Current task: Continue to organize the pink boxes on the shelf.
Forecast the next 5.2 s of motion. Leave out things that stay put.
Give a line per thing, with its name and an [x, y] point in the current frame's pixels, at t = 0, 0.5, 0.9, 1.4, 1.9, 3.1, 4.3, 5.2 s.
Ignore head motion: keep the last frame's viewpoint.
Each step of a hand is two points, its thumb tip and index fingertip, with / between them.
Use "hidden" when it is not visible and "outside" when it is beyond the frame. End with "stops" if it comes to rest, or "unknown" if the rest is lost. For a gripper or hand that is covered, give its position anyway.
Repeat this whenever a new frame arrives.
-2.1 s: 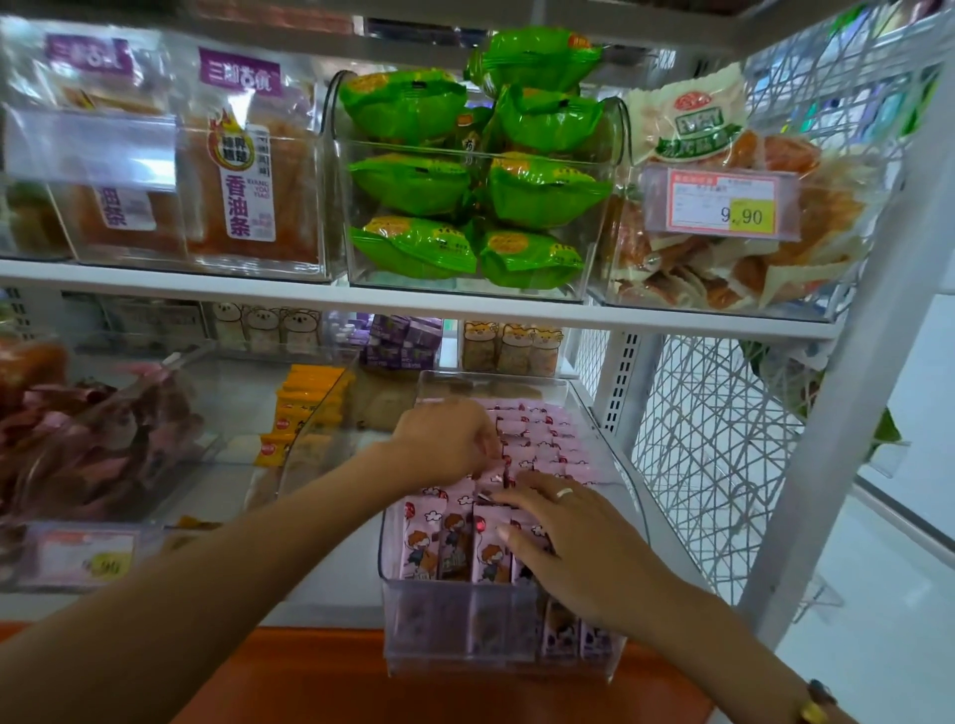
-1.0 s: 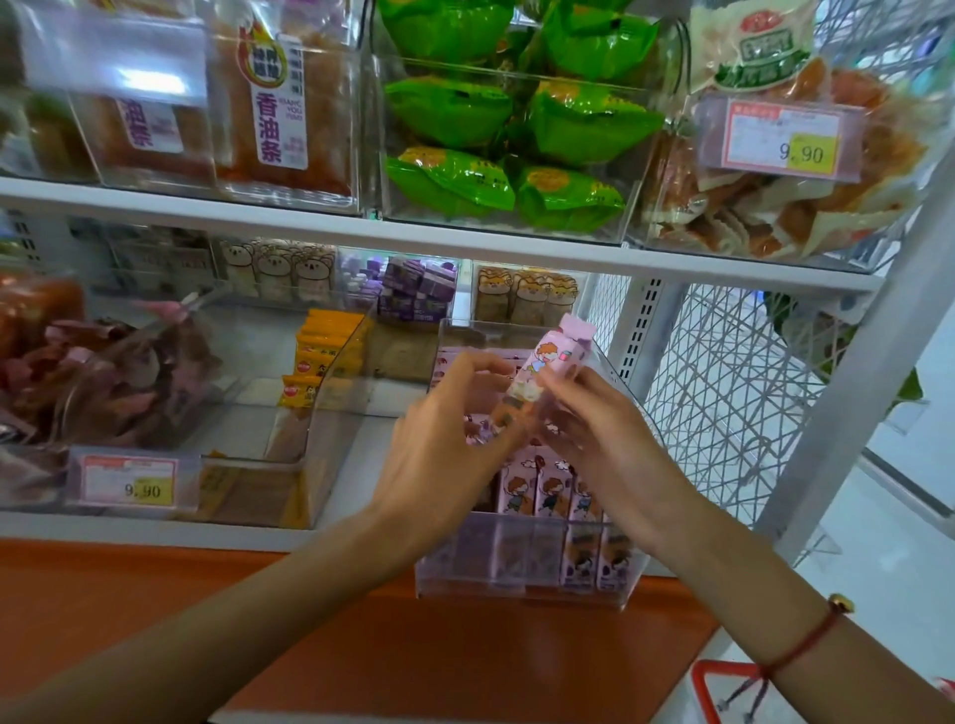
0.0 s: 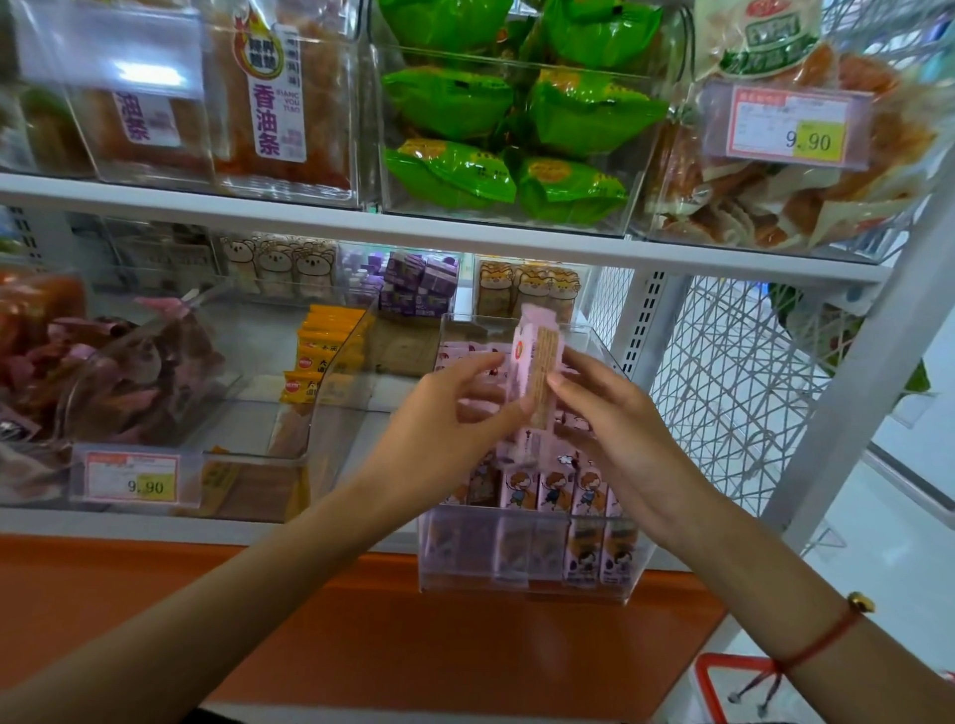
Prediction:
pink cartoon snack pack: [533, 382] [497, 332] [504, 356] [491, 326] [517, 398] hidden hidden hidden
pink cartoon snack pack: hidden hidden hidden hidden hidden [513, 368] [537, 402] [518, 354]
left hand: [535, 396]/[532, 351] [517, 363]/[493, 325] [491, 351]/[477, 320] [477, 329]/[445, 313] [531, 379]/[522, 340] [510, 302]/[509, 308] [525, 396]/[552, 404] [514, 356]/[475, 288]
right hand: [542, 379]/[533, 345] [514, 405]/[542, 309] [542, 399]/[524, 364] [544, 394]/[559, 358] [523, 456]/[514, 408] [541, 380]/[533, 331] [540, 376]/[527, 372] [515, 405]/[518, 354]

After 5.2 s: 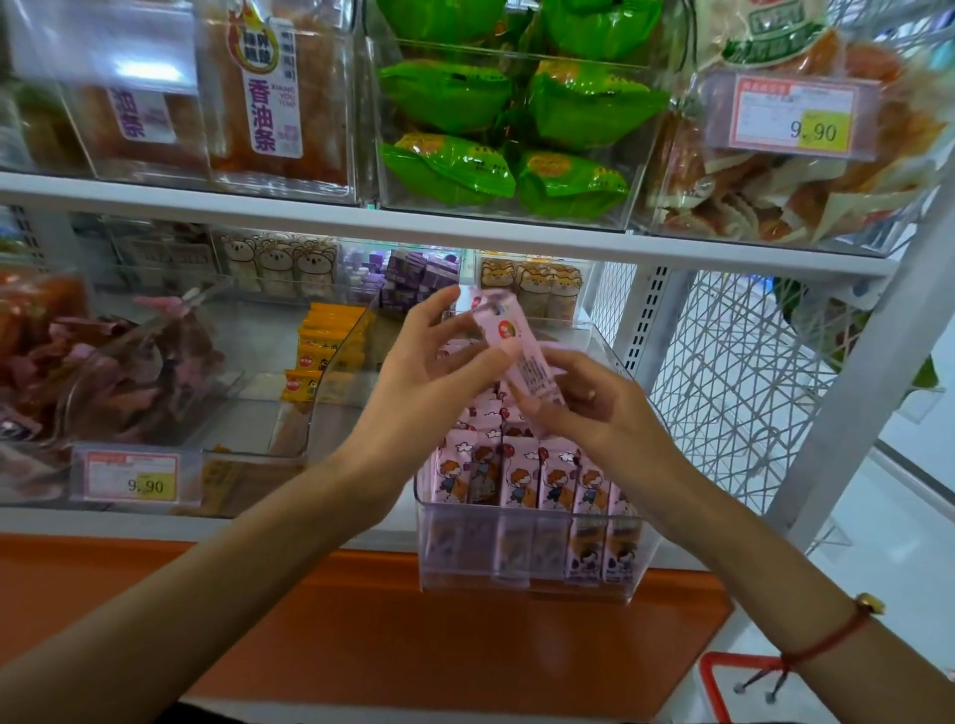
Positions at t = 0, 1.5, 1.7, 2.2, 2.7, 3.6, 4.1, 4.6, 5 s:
pink cartoon snack pack: [518, 351] [522, 423] hidden hidden hidden hidden hidden hidden hidden
pink cartoon snack pack: [519, 481] [519, 481] [525, 480] [531, 388] [520, 385] [494, 351] [496, 383] [490, 391] [522, 477]
left hand: [513, 353]/[474, 284] [541, 438]/[532, 411] [525, 415]/[538, 404] [564, 427]/[539, 362] [542, 403]/[534, 356] [511, 379]/[489, 335] [476, 326]/[477, 339] [516, 374]/[492, 315] [552, 496]/[541, 433]
right hand: [515, 403]/[517, 351] [512, 475]/[512, 434] [511, 478]/[512, 440] [549, 352]/[554, 338] [545, 352]/[549, 335] [516, 426]/[545, 304] [536, 392]/[492, 403] [542, 454]/[540, 387] [549, 469]/[533, 416]

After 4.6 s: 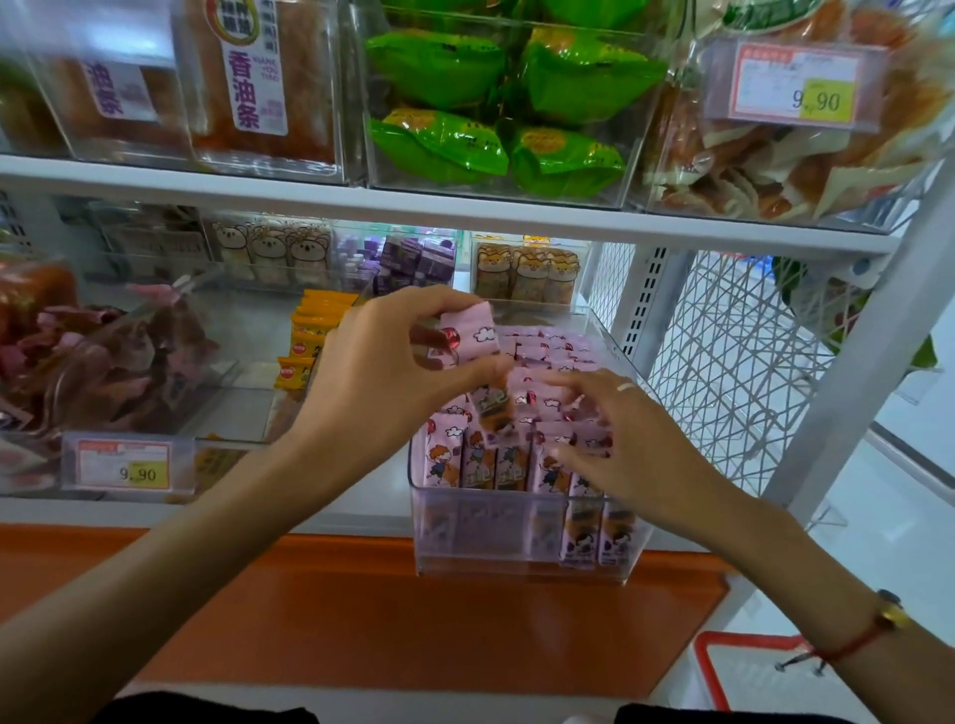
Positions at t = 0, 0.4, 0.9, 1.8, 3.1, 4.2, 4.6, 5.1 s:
pink cartoon snack pack: [483, 373] [518, 461] stops
pink cartoon snack pack: hidden hidden hidden [528, 324] [520, 373] [496, 329] [498, 362] [533, 373]
left hand: [510, 356]/[485, 297] [548, 479]/[537, 417] [535, 470]/[543, 418] [454, 382]/[432, 341] [540, 407]/[524, 339] [521, 367]/[498, 326] [483, 332]/[455, 275] [520, 389]/[524, 326]
right hand: [538, 438]/[535, 370] [545, 452]/[528, 400] [548, 453]/[530, 403] [528, 309]/[528, 316] [526, 357]/[554, 323] [519, 405]/[542, 296] [527, 379]/[510, 345] [585, 346]/[569, 333]

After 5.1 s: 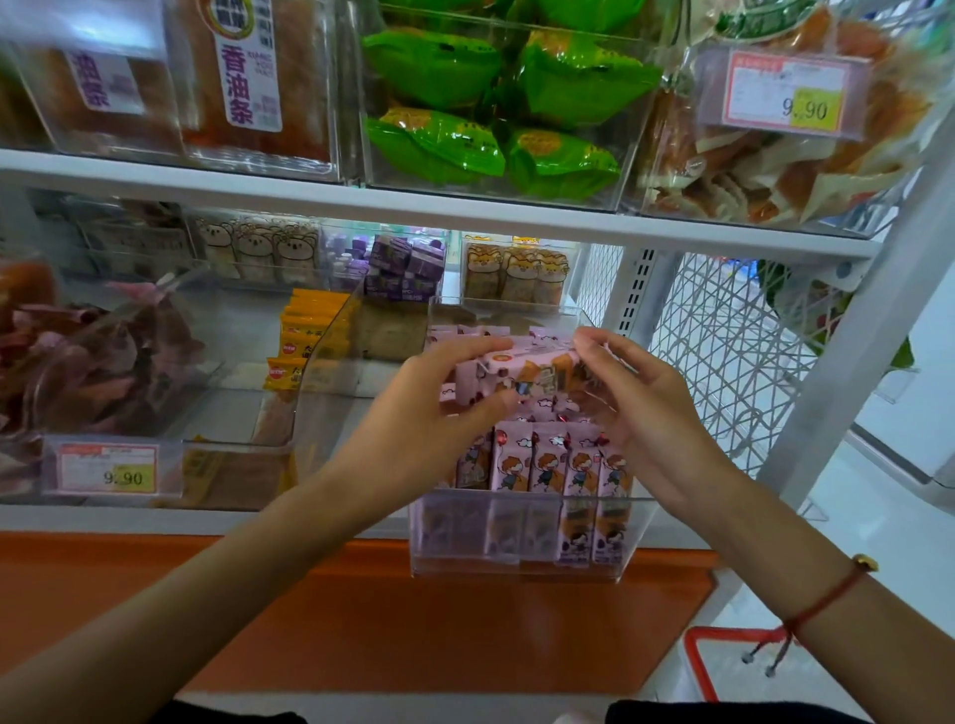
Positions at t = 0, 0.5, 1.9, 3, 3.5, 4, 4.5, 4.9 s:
pink cartoon snack pack: [530, 373] [499, 298] hidden hidden hidden hidden hidden hidden
pink cartoon snack pack: hidden hidden hidden [538, 358] [536, 371] [549, 395] [519, 356] [549, 352]
left hand: [518, 390]/[521, 327] [487, 305]/[479, 258] [524, 341]/[517, 337] [515, 389]/[516, 323] [549, 396]/[540, 347] [544, 381]/[560, 405] [521, 382]/[533, 332] [531, 354]/[531, 356]
right hand: [582, 347]/[564, 334] [512, 459]/[497, 402] [532, 443]/[503, 395] [525, 364]/[520, 355] [540, 361]/[549, 335] [542, 358]/[524, 370] [548, 358]/[544, 317] [585, 336]/[562, 339]

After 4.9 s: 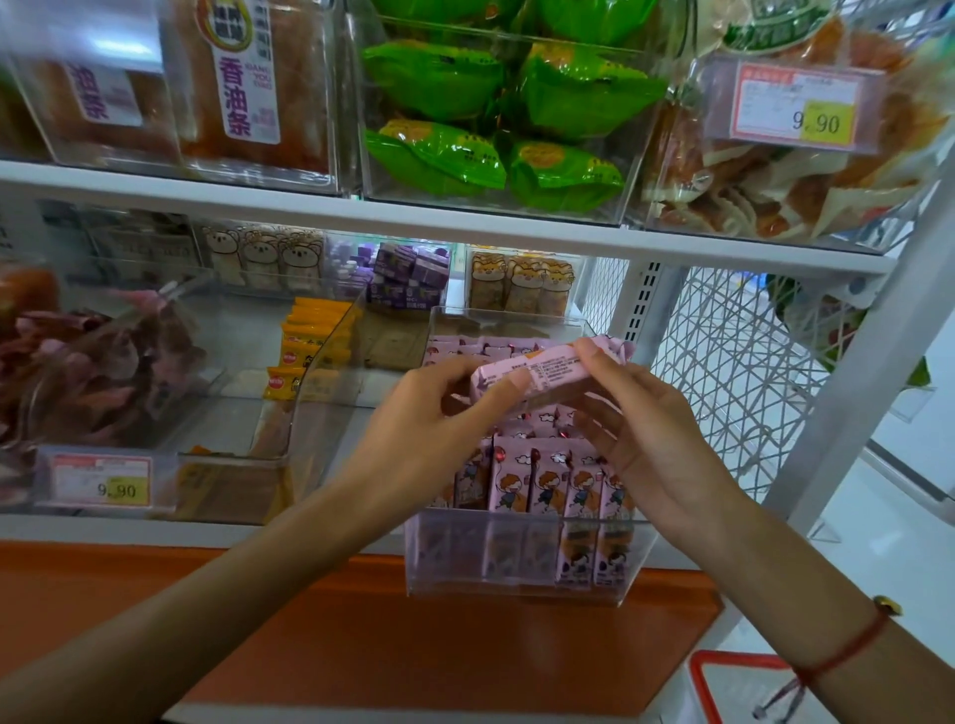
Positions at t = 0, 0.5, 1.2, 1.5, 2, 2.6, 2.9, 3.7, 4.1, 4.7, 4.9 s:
pink cartoon snack pack: [549, 369] [555, 382] [561, 343] [521, 357] [480, 316] [512, 322] [528, 321] [508, 323] [523, 355] hidden hidden
pink cartoon snack pack: hidden hidden hidden hidden hidden hidden hidden hidden hidden [529, 368] [529, 337]
left hand: [529, 373]/[531, 373] [531, 450]/[533, 386] [524, 394]/[548, 349] [518, 366]/[495, 299] [482, 318]/[466, 287] [520, 311]/[504, 286] [538, 313]/[524, 281] [517, 323]/[506, 298] [531, 355]/[519, 365] [537, 363]/[529, 358] [545, 306]/[539, 316]
right hand: [586, 354]/[564, 355] [574, 379]/[559, 343] [524, 398]/[531, 342] [524, 409]/[524, 338] [540, 373]/[522, 342] [524, 374]/[530, 377] [522, 387]/[523, 374] [523, 385]/[519, 369] [523, 428]/[514, 384] [540, 487]/[546, 475] [547, 482]/[545, 470]

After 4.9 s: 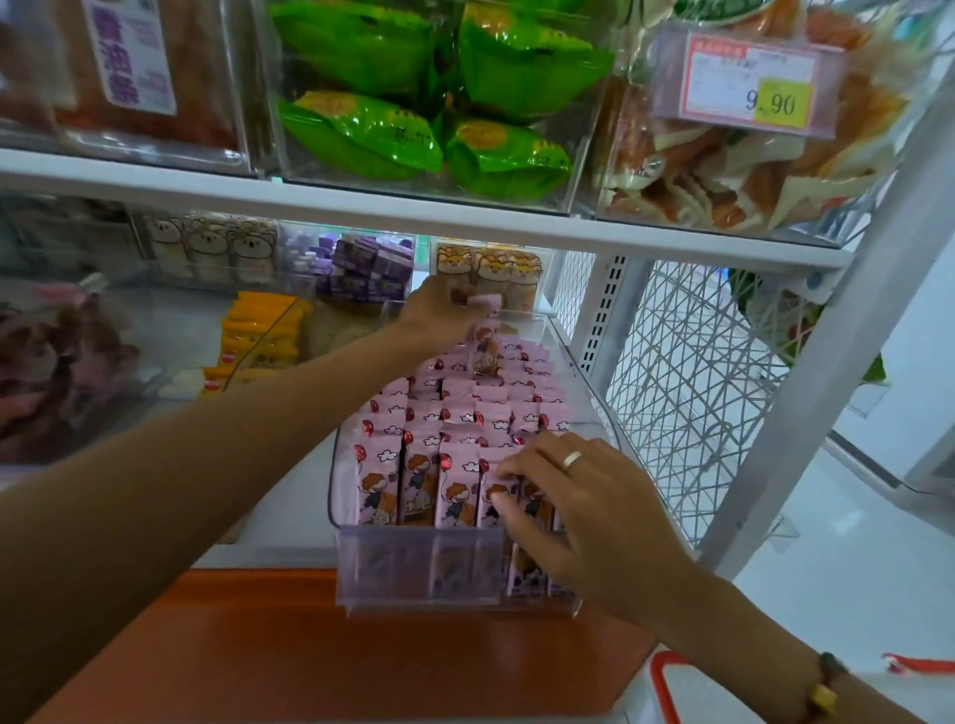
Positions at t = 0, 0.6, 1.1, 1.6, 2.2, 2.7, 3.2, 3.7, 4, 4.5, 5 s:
pink cartoon snack pack: [483, 334] [389, 353] [457, 388] [471, 380] [468, 433] [455, 406] [472, 408] [489, 385] [494, 382] [435, 380] [458, 313]
left hand: [500, 301]/[494, 312] [375, 303]/[381, 295] [479, 457]/[449, 360] [461, 428]/[461, 358] [472, 436]/[485, 420] [448, 435]/[482, 391] [485, 453]/[465, 375] [479, 420]/[453, 359] [483, 446]/[467, 357] [456, 407]/[452, 362] [450, 314]/[440, 279]
right hand: [492, 492]/[494, 477] [387, 392]/[396, 326] [456, 379]/[443, 377] [483, 381]/[491, 339] [480, 383]/[470, 389] [435, 424]/[454, 352] [475, 389]/[464, 386] [523, 380]/[488, 363] [494, 412]/[525, 344] [467, 434]/[469, 371] [472, 473]/[458, 406]

